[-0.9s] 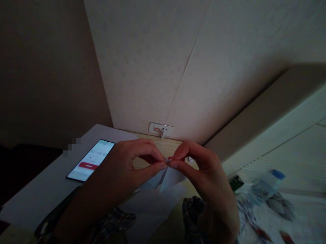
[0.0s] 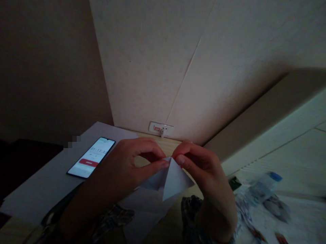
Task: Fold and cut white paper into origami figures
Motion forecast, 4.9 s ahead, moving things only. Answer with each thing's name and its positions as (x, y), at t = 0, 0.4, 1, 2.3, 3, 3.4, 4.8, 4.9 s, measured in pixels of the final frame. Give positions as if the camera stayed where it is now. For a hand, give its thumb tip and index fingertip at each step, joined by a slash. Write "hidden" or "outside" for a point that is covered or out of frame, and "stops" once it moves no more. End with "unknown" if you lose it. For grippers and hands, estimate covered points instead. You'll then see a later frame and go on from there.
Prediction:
creased white origami paper: (168, 178) (167, 179) (165, 173) (165, 173) outside outside outside outside
left hand: (166, 160)/(164, 169) (167, 163)/(164, 171) (168, 155)/(164, 162) (152, 176)/(146, 182) outside outside outside outside
right hand: (172, 156)/(175, 168) (167, 159)/(174, 169) (173, 151)/(173, 157) (177, 178)/(179, 192) outside outside outside outside

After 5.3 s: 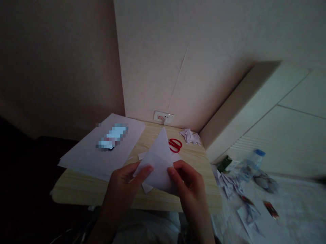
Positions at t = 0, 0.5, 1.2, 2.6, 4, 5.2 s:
creased white origami paper: (159, 163) (163, 163) (164, 165) (166, 165) (161, 173) (166, 196)
left hand: (151, 165)/(152, 172) (152, 167)/(154, 172) (156, 175)/(149, 178) (157, 169)/(157, 172) (154, 164)/(147, 168) (165, 178)/(163, 185)
right hand: (169, 167)/(169, 177) (172, 165)/(172, 177) (174, 168)/(174, 178) (175, 168)/(175, 181) (171, 178)/(174, 164) (168, 177)/(170, 187)

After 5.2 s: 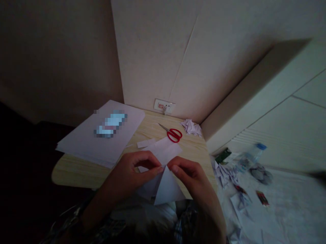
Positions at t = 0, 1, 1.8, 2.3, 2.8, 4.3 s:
creased white origami paper: (163, 184) (160, 189) (148, 193) (145, 189) (150, 183) (152, 160)
left hand: (163, 167)/(160, 173) (162, 173)/(157, 176) (153, 193)/(151, 184) (148, 194)/(146, 180) (129, 192)/(130, 166) (128, 150)/(130, 158)
right hand: (167, 166)/(168, 176) (162, 170)/(164, 176) (151, 187)/(156, 193) (161, 201)/(165, 206) (172, 191)/(175, 194) (165, 171)/(170, 179)

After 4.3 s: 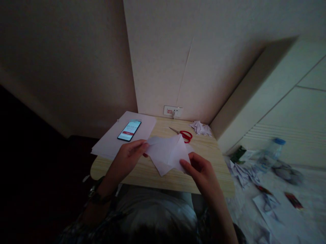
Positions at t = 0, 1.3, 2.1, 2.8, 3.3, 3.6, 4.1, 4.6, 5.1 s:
creased white origami paper: (168, 152) (165, 154) (173, 160) (174, 157) (168, 156) (166, 165) (165, 160) (169, 158) (172, 159)
left hand: (149, 144)/(151, 151) (149, 137)/(143, 134) (171, 155)/(163, 138) (166, 153)/(166, 147) (163, 148)/(163, 150) (165, 149)/(161, 148) (164, 147)/(160, 139) (171, 151)/(171, 147) (160, 143)/(173, 148)
right hand: (180, 160)/(184, 168) (185, 159)/(180, 158) (177, 152)/(177, 158) (184, 149)/(185, 164) (176, 157)/(175, 151) (181, 154)/(182, 147) (180, 169)/(164, 166) (176, 163)/(171, 166) (179, 153)/(178, 155)

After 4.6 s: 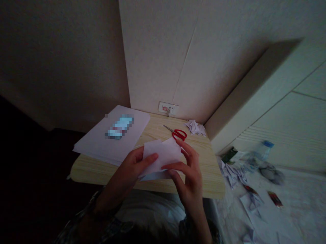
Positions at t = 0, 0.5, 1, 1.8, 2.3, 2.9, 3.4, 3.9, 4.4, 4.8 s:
creased white origami paper: (160, 161) (164, 163) (166, 162) (165, 161) (166, 172) (164, 165) (166, 169) (167, 147) (166, 142) (169, 146)
left hand: (163, 153)/(164, 149) (152, 144)/(167, 150) (163, 155)/(169, 152) (160, 152)/(166, 153) (163, 161)/(162, 169) (157, 154)/(158, 163) (157, 159)/(156, 165) (151, 149)/(145, 154) (152, 147)/(149, 150) (155, 149)/(153, 154)
right hand: (168, 168)/(162, 171) (173, 156)/(171, 158) (175, 157)/(174, 156) (179, 156)/(181, 162) (174, 159)/(179, 168) (163, 164)/(166, 168) (165, 159)/(167, 162) (181, 152)/(183, 154) (174, 154)/(173, 145) (168, 152)/(169, 145)

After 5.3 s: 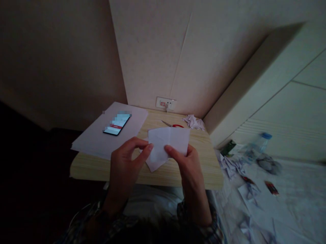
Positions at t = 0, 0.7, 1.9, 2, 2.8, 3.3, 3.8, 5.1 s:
creased white origami paper: (168, 142) (166, 145) (175, 146) (175, 147) (165, 166) (172, 163) (173, 153) (170, 152)
left hand: (151, 145)/(150, 150) (150, 141)/(149, 143) (152, 145)/(152, 146) (151, 145)/(152, 146) (154, 149)/(156, 148) (160, 148)/(167, 148) (164, 154)/(169, 147) (163, 149)/(164, 146)
right hand: (164, 145)/(164, 144) (164, 151)/(165, 151) (179, 149)/(180, 155) (181, 149)/(181, 153) (175, 165)/(175, 152) (179, 168)/(174, 166) (180, 153)/(183, 154) (186, 148)/(190, 153)

